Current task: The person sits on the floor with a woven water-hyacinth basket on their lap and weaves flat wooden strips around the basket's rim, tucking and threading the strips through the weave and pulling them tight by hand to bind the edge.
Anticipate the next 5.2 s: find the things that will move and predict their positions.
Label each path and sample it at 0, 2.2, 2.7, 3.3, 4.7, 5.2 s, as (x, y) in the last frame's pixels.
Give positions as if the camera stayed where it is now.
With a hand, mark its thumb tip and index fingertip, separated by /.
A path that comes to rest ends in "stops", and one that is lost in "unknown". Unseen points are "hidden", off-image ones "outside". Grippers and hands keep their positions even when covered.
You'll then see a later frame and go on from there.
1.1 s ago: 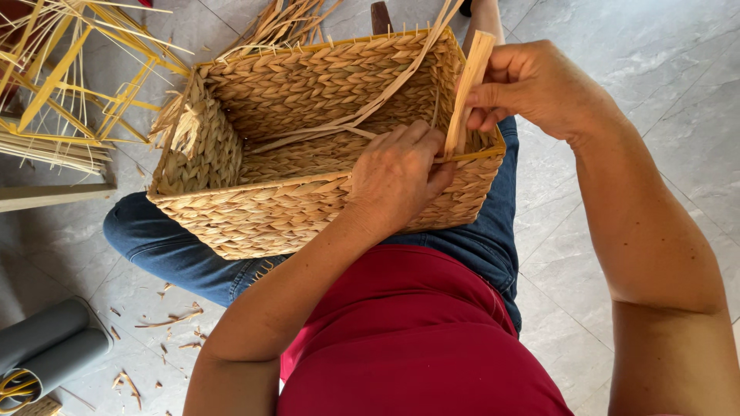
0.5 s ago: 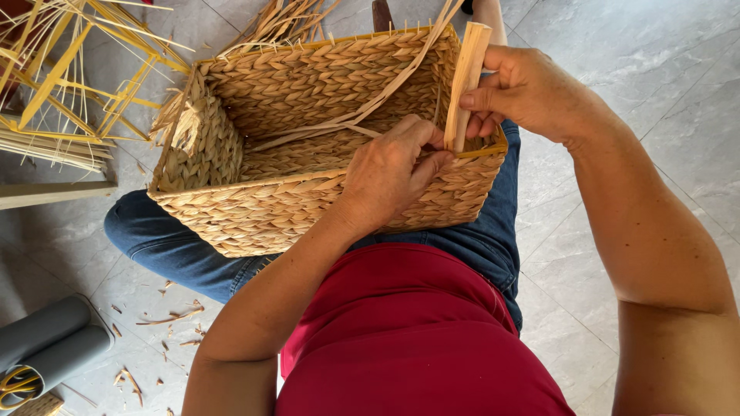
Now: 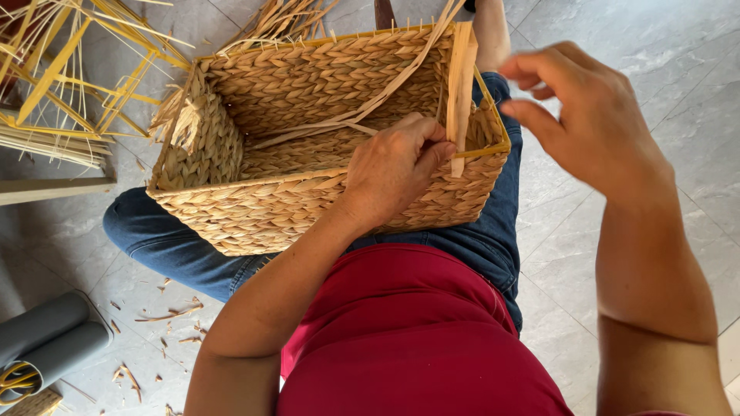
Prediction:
flat tan binding strip: (460, 92) hidden (480, 85) (465, 119) (575, 68) (516, 52)
left hand: (451, 150)/(439, 148) (463, 148)/(449, 146) (461, 164)/(448, 150) (464, 152)/(455, 150) (459, 164)/(463, 150) (468, 152)/(458, 143)

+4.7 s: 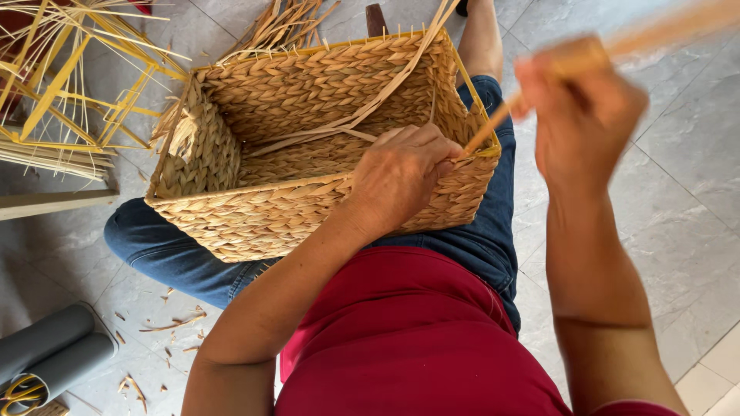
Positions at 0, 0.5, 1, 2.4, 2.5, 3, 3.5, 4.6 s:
flat tan binding strip: (561, 69) (505, 56) (475, 91) (470, 97) (478, 96) (478, 97) (496, 255) (484, 64)
left hand: (452, 166)/(455, 153) (461, 154)/(451, 146) (458, 154)/(444, 145) (459, 145)/(449, 134) (460, 145)/(450, 132) (459, 145)/(449, 125) (458, 147)/(448, 127) (470, 143)/(465, 144)
right hand: (525, 74)/(529, 79) outside (464, 77)/(459, 90) (462, 160)/(471, 154) (464, 160)/(474, 158) (466, 168)/(478, 160) (530, 210)/(526, 201) (500, 3)/outside

